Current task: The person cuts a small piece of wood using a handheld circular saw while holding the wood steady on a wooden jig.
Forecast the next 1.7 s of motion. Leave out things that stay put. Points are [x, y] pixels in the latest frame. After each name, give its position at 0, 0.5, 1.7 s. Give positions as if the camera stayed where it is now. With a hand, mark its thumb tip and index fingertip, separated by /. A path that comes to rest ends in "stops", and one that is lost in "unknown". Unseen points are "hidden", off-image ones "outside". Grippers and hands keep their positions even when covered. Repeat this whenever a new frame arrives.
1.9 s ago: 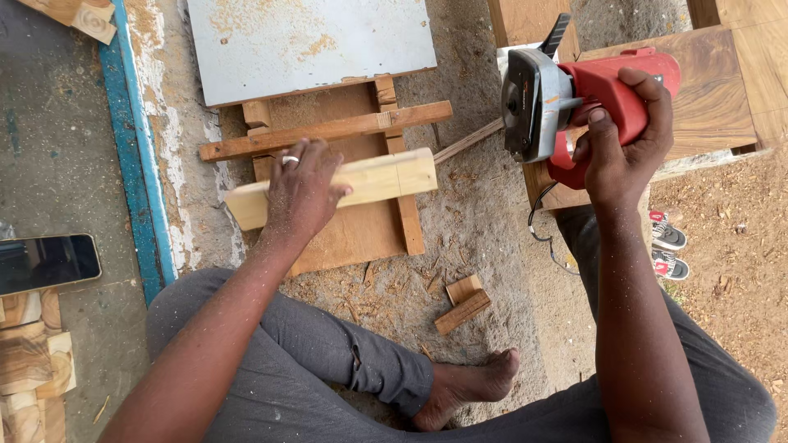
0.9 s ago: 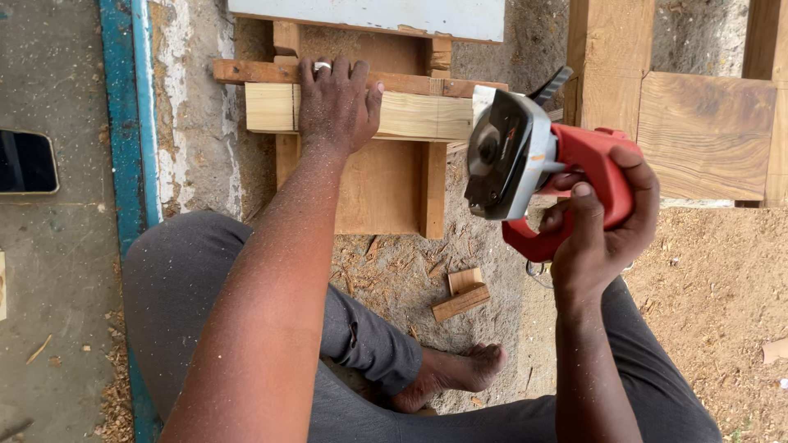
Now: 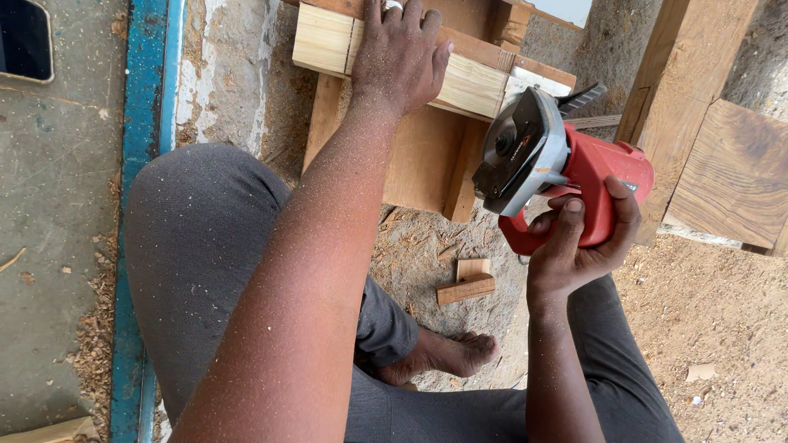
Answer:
red handheld circular saw: [560, 166] [569, 141] [763, 151]
left hand: [444, 41]/[423, 22] [447, 36]/[423, 16] [444, 33]/outside
right hand: [574, 203]/[603, 187] [589, 176]/[618, 160] outside

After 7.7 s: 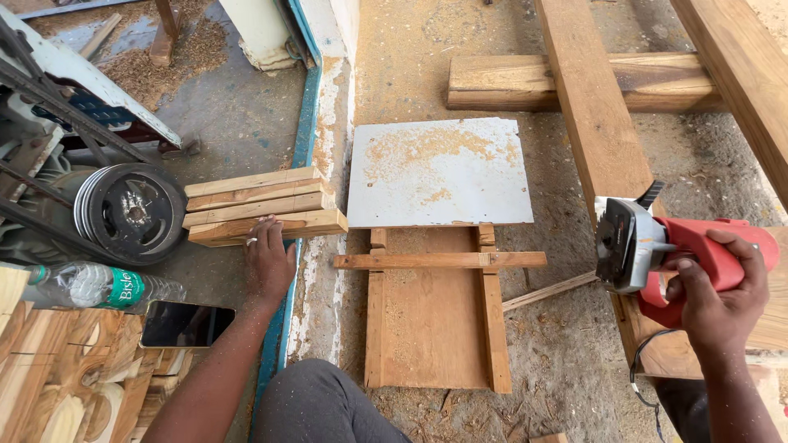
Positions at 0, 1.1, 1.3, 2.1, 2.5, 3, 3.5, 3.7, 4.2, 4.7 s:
red handheld circular saw: hidden [679, 251] [677, 256] [651, 249] [634, 266] [542, 330] [529, 324] [524, 319] [521, 315] [516, 301]
wooden block with dark knot and grain: [267, 226] [428, 293] stops
left hand: [295, 248]/[280, 222] [465, 312]/[462, 290] [460, 317]/[453, 258] [453, 323]/[453, 258] [450, 317]/[445, 254] stops

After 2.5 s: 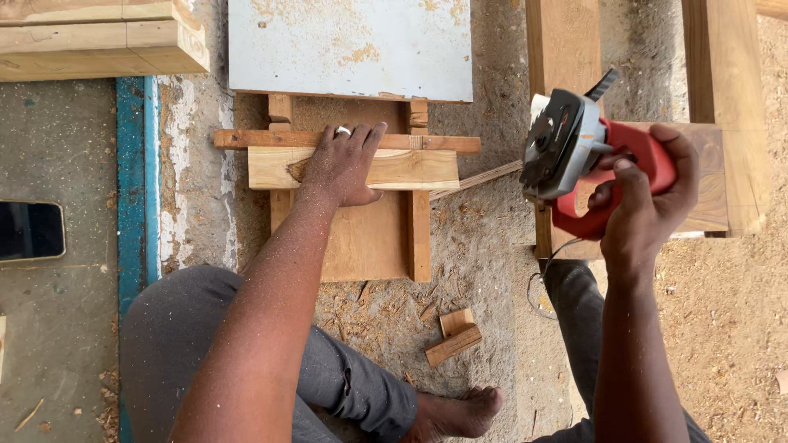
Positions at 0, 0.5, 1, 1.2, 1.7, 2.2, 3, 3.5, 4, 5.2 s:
red handheld circular saw: [597, 158] [500, 222] [478, 213] [472, 207] [469, 202] [466, 186] [459, 128] [581, 143] [623, 174] [473, 222]
wooden block with dark knot and grain: [353, 169] [355, 165] [352, 167] [353, 168] [353, 169] [353, 168] [354, 167] [351, 162] [347, 183] [348, 168]
left hand: [375, 196]/[376, 120] [370, 195]/[383, 115] [368, 196]/[379, 121] [369, 197]/[379, 122] [366, 193]/[378, 121] [367, 193]/[377, 122] [369, 192]/[377, 118] [367, 190]/[378, 118] [354, 188]/[367, 161] [373, 158]/[360, 130]
right hand: [627, 165]/[651, 134] [526, 247]/[546, 204] [494, 240]/[511, 213] [490, 235]/[508, 210] [489, 226]/[507, 202] [488, 210]/[505, 189] [483, 140]/[496, 113] [623, 159]/[640, 124] [653, 192]/[676, 165] [491, 247]/[508, 218]

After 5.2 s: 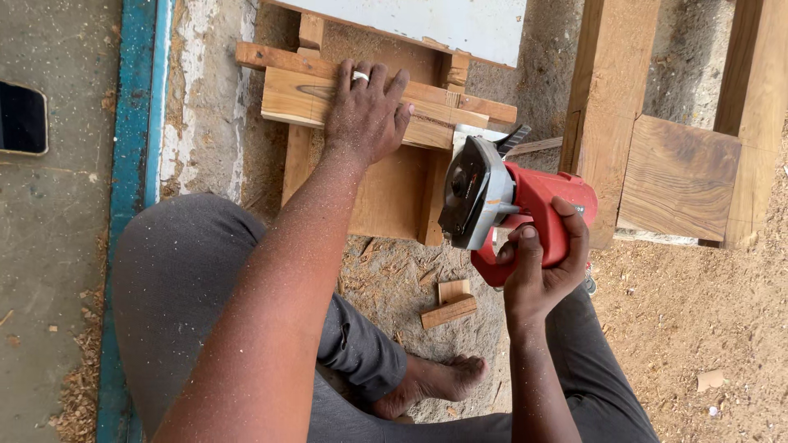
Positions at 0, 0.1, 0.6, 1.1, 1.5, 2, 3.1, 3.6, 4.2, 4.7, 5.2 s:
red handheld circular saw: [515, 199] [509, 194] [498, 177] [498, 161] [503, 138] [528, 76] [704, 126] [706, 121] [700, 142] [710, 163] [711, 160]
wooden block with dark knot and grain: [374, 113] [373, 115] [366, 109] [367, 107] [368, 107] [370, 111] [411, 85] [398, 104] [377, 92] [415, 154] [378, 123]
left hand: [405, 108]/[395, 72] [403, 106]/[394, 69] [402, 103]/[392, 65] [403, 103]/[393, 64] [404, 101]/[394, 61] [403, 101]/[395, 60] [451, 84]/[450, 42] [434, 98]/[430, 50] [403, 134]/[407, 38] [418, 181]/[411, 120] [378, 119]/[374, 128]
right hand: [529, 229]/[553, 202] [522, 224]/[546, 198] [515, 207]/[539, 185] [519, 191]/[543, 170] [526, 166]/[548, 146] [569, 95]/[599, 59] [707, 150]/[767, 125] [697, 160]/[747, 124] [676, 163]/[720, 130] [686, 188]/[739, 147] [686, 189]/[731, 153]

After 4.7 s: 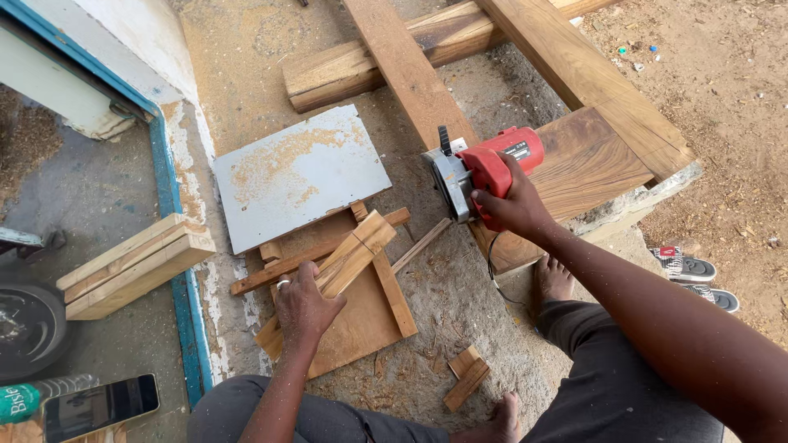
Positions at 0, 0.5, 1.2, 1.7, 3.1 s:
red handheld circular saw: [478, 175] [467, 176] [445, 182] [382, 257] [365, 268]
wooden block with dark knot and grain: [326, 283] [316, 278] [310, 273] [311, 279] [313, 287]
left hand: [341, 297]/[312, 267] [311, 277]/[320, 282] [315, 275]/[323, 290] [304, 258]/[293, 264] [308, 261]/[296, 266]
right hand: [475, 196]/[488, 156] [471, 198]/[475, 165] [455, 185]/[459, 159] [397, 258]/[399, 230] [378, 276]/[380, 256]

